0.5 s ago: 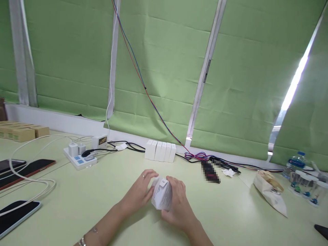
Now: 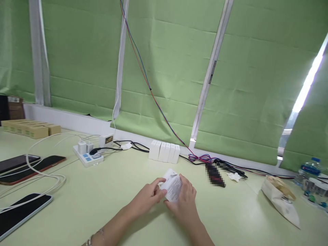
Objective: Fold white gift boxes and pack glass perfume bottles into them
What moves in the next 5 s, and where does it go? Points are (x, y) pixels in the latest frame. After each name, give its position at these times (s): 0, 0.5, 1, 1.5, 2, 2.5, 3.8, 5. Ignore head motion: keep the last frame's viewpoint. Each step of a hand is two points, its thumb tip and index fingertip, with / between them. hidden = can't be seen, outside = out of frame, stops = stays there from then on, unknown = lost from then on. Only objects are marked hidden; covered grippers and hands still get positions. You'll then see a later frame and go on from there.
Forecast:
white gift box with flower picture: (171, 186) (170, 199) (173, 207) (188, 198) (191, 199) stops
white cardboard insert: hidden hidden (156, 203) (150, 193) (158, 183) (147, 196) (145, 198) (150, 204)
round glass perfume bottle: hidden hidden hidden hidden (157, 192) (162, 197) (136, 169) (135, 169)
clear perfume cap: hidden hidden hidden hidden hidden (153, 186) (137, 159) (136, 159)
left hand: (165, 188)/(166, 183) (158, 199)/(159, 196) (152, 197)/(155, 204) (138, 182)/(144, 185) (152, 206)/(157, 184) (155, 194)/(160, 190) (134, 171)/(135, 162) (158, 198)/(158, 185)
right hand: (170, 199)/(178, 177) (174, 206)/(174, 198) (188, 238)/(180, 195) (200, 220)/(196, 189) (164, 215)/(160, 195) (160, 213)/(161, 188) (160, 211)/(156, 211) (165, 207)/(159, 202)

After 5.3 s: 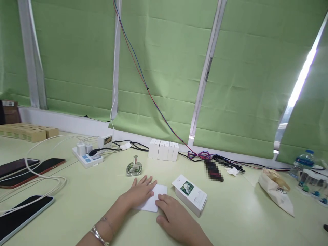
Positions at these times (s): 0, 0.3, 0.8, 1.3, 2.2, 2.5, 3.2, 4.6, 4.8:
white gift box with flower picture: (190, 195) (190, 195) (185, 190) (180, 190) (173, 184) (160, 212) (116, 187) (126, 194) (103, 191)
white cardboard insert: (151, 198) (133, 197) (111, 191) (110, 193) (110, 193) (110, 193) (110, 193) (108, 185) (71, 200)
round glass perfume bottle: (134, 168) (134, 168) (134, 168) (134, 168) (134, 168) (134, 168) (134, 168) (165, 191) (166, 194)
clear perfume cap: (136, 159) (136, 159) (136, 159) (136, 159) (136, 159) (136, 159) (136, 159) (167, 180) (169, 182)
left hand: (153, 193)/(157, 182) (129, 193)/(134, 185) (123, 177)/(126, 177) (167, 211)/(170, 186) (166, 206)/(172, 190) (161, 183)/(156, 167) (108, 178)/(110, 169) (157, 191)/(161, 185) (135, 174)/(140, 173)
right hand: (159, 218)/(154, 203) (152, 228)/(145, 213) (186, 199)/(188, 180) (181, 181)/(183, 181) (176, 182)/(172, 180) (168, 206)/(163, 203) (167, 192)/(165, 202) (166, 196)/(165, 189) (169, 198)/(168, 191)

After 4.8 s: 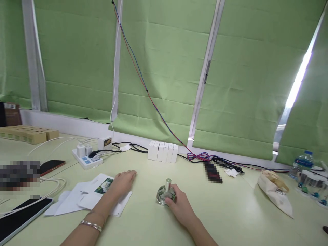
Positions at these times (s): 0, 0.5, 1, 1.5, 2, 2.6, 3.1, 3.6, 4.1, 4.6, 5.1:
white cardboard insert: (71, 202) (63, 205) (81, 203) (102, 200) stops
round glass perfume bottle: (166, 195) (164, 197) (164, 196) (163, 197) (162, 202) (161, 203) (161, 203) (160, 204) (162, 203) (164, 203) (166, 203)
clear perfume cap: (168, 184) (166, 186) (166, 184) (166, 185) (163, 189) (154, 181) (153, 186) stops
left hand: (135, 176)/(139, 175) (113, 170)/(98, 176) unknown
right hand: (168, 200)/(167, 193) (166, 203)/(165, 195) (165, 202)/(165, 195) (165, 202)/(164, 196) (163, 210)/(160, 201) (160, 210)/(164, 206) (160, 210)/(164, 205) (161, 210)/(163, 205) (161, 211)/(158, 197) (161, 211)/(157, 196) (160, 212)/(157, 199)

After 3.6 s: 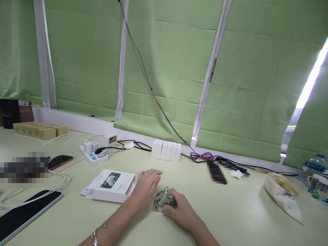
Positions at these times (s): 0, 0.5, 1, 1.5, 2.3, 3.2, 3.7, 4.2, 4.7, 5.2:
clear perfume cap: (155, 184) (155, 184) (154, 184) (154, 184) (154, 184) (153, 186) (148, 171) hidden hidden hidden
left hand: (159, 178)/(163, 177) (169, 186)/(171, 194) (169, 184)/(170, 194) (169, 184)/(170, 196) (160, 154)/(160, 158) (148, 193)/(155, 188) (152, 172)/(152, 168) unknown
right hand: (164, 208)/(166, 203) (164, 208)/(161, 195) (164, 209)/(160, 194) (163, 209)/(161, 196) (165, 207)/(165, 202) (164, 207)/(167, 204) (164, 208)/(166, 203) (164, 208)/(166, 203) (163, 208)/(167, 206) (162, 208)/(166, 206)

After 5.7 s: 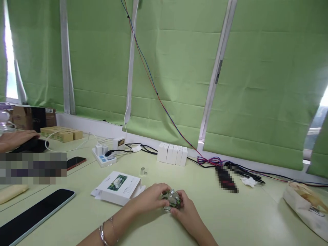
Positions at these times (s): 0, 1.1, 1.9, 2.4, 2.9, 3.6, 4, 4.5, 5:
round glass perfume bottle: (171, 200) (134, 167) stops
white gift box: (160, 152) (160, 152) (160, 152) (161, 149) (161, 149) (179, 194) (174, 197) stops
left hand: (166, 203)/(170, 196) (130, 169)/(131, 164) (141, 185)/(147, 177) (166, 144)/(166, 141) (162, 150)/(162, 143) (185, 194)/(176, 167) (175, 187)/(166, 180) (172, 187)/(167, 185) (173, 188)/(167, 184)
right hand: (173, 211)/(173, 199) (176, 204)/(174, 195) (175, 205)/(172, 199) (174, 212)/(169, 200) unknown

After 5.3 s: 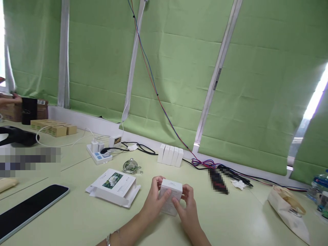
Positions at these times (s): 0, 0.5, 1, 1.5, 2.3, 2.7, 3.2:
left hand: (170, 187)/(164, 183) (170, 187)/(164, 183) (170, 187)/(164, 183) (170, 187)/(165, 182) (171, 188)/(167, 176) stops

